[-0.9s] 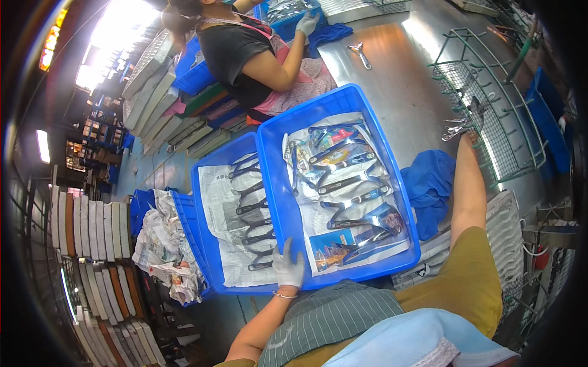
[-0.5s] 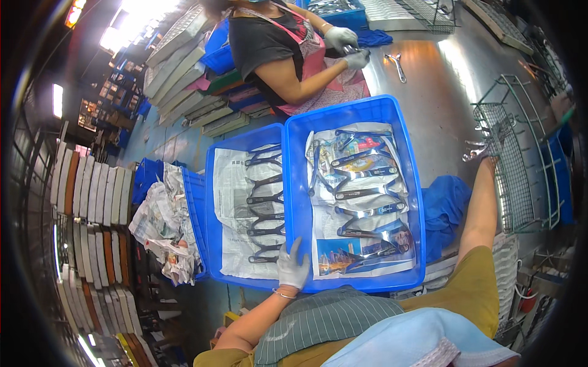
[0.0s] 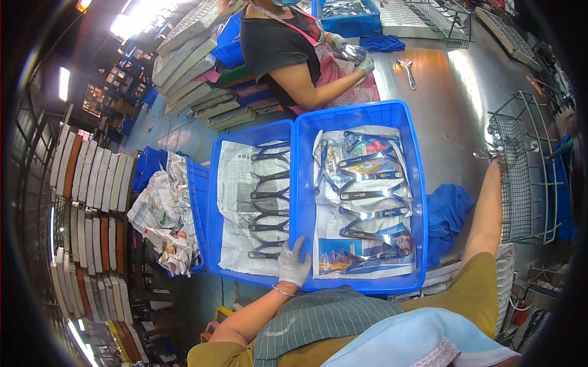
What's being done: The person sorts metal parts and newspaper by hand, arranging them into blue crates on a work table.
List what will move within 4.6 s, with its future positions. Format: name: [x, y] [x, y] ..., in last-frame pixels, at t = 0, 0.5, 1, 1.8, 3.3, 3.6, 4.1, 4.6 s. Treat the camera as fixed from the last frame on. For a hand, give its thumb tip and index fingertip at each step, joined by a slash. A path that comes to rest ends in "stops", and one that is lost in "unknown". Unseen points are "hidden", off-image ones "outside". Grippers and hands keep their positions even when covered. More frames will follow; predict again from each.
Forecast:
shiny metal parts: [487, 154] [429, 166] [255, 233] [278, 217] hidden hidden hidden hidden
shiny metal handle: hidden hidden hidden [237, 224] [233, 184] stops
left hand: [307, 255]/[302, 237] [315, 255]/[304, 236] [266, 256]/[270, 247] [242, 234]/[237, 231] [202, 231]/[207, 225] [213, 218]/[226, 229] [275, 234]/[287, 254] [344, 301]/[334, 305]
right hand: [484, 131]/[485, 134] [433, 178]/[440, 170] [246, 254]/[250, 241] [251, 230]/[265, 220] [207, 236]/[208, 227] [229, 248]/[230, 238] [328, 316]/[330, 307] [364, 325]/[367, 318]

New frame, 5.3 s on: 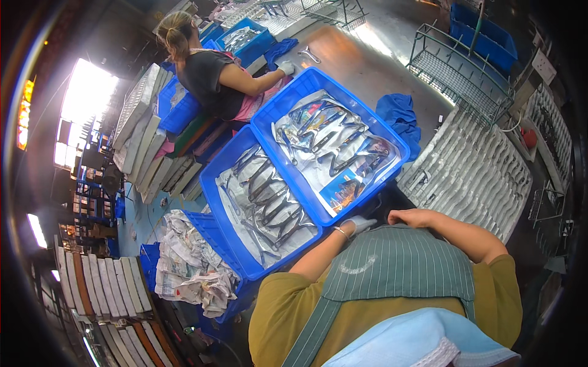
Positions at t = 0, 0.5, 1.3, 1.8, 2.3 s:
left hand: [378, 224]/[367, 230] [367, 220]/[365, 224] [422, 201]/[417, 197] [373, 215]/[369, 211] [374, 218]/[368, 220]
right hand: [400, 235]/[392, 225] [393, 232]/[386, 225] [387, 224]/[385, 219] [389, 222]/[391, 219] [394, 206]/[394, 202]

